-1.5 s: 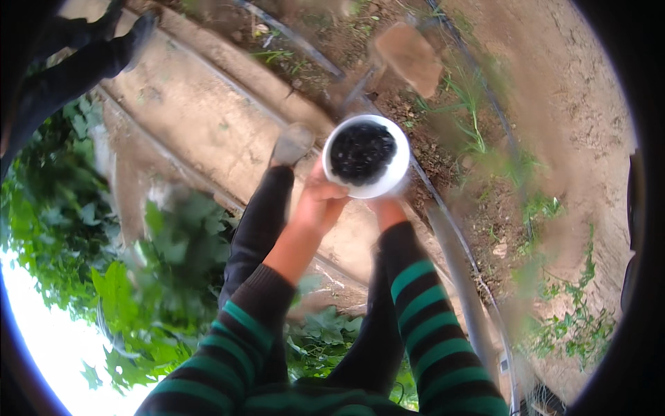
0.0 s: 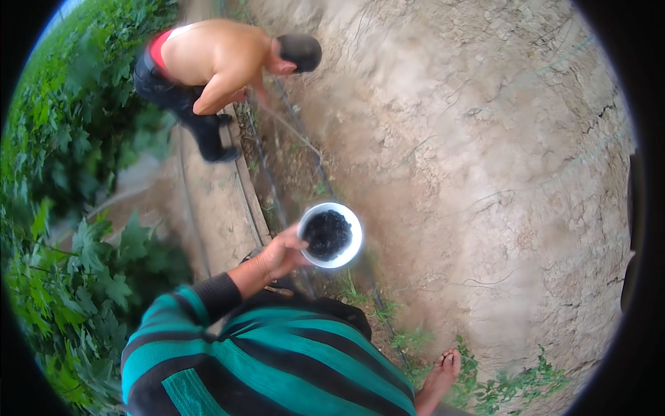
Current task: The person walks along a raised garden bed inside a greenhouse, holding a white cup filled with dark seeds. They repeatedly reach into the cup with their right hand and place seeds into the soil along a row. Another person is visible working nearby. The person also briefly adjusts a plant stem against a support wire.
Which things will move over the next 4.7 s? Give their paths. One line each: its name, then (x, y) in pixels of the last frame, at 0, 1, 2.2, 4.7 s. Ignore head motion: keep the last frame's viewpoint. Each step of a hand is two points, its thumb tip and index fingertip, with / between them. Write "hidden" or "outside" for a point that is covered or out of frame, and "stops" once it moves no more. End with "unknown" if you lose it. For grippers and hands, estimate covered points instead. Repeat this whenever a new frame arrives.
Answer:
white cup of dark seeds: (330, 235) (336, 240) (387, 353) (286, 261)
left hand: (305, 245)/(319, 222) (300, 249)/(315, 227) (348, 318)/(363, 320) (196, 258)/(209, 244)
right hand: (451, 355)/(454, 349) (452, 348)/(457, 343) (380, 365)/(390, 362) (263, 270)/(264, 274)

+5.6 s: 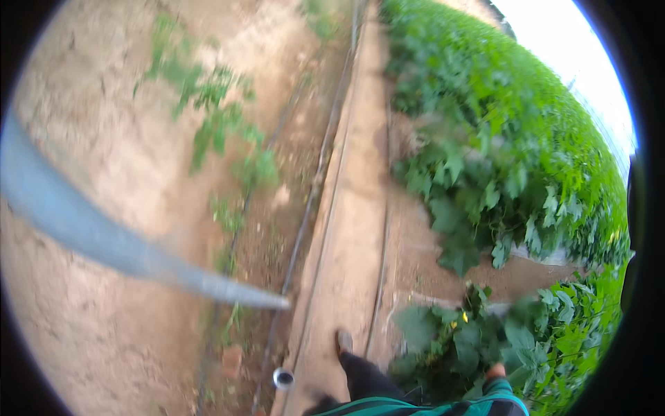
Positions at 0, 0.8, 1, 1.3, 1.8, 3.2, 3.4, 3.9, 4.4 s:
left hand: (295, 398)/(280, 387) (271, 262)/(265, 260) (277, 198)/(274, 201) (325, 117)/(320, 118) (309, 101)/(305, 104) (341, 48)/(338, 50) (352, 34)/(349, 35) (357, 29)/(355, 30) (358, 26)/(357, 27)
right hand: (486, 370)/(488, 368) (438, 226)/(439, 228) (464, 243)/(468, 245) (475, 245)/(477, 248) (406, 85)/(407, 87) (399, 39)/(399, 41) (407, 47)/(408, 49) (399, 34)/(400, 35) (395, 26)/(395, 27)

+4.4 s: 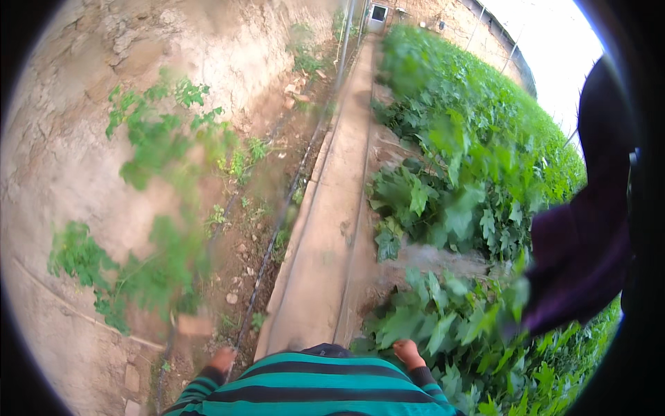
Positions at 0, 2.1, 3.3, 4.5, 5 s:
left hand: (235, 354)/(233, 356) (320, 95)/(317, 96) (352, 56)/(350, 58) (357, 42)/(356, 43) (356, 40)/(354, 41)
right hand: (393, 346)/(395, 345) (401, 104)/(402, 105) (394, 69)/(394, 69) (393, 58)/(394, 59) (385, 49)/(386, 50)

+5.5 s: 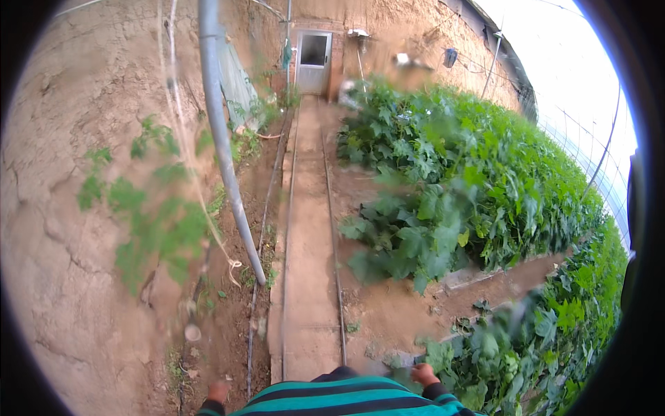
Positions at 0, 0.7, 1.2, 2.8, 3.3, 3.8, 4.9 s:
left hand: (233, 382)/(227, 382) (243, 271)/(240, 275) (279, 154)/(277, 157) (292, 99)/(290, 101) (289, 97)/(287, 98) (309, 77)/(307, 79) (325, 64)/(324, 64)
right hand: (411, 372)/(412, 372) (359, 205)/(359, 208) (381, 191)/(384, 192) (337, 106)/(338, 108) (338, 96)/(339, 97) (342, 94)/(341, 94) (336, 83)/(335, 84)

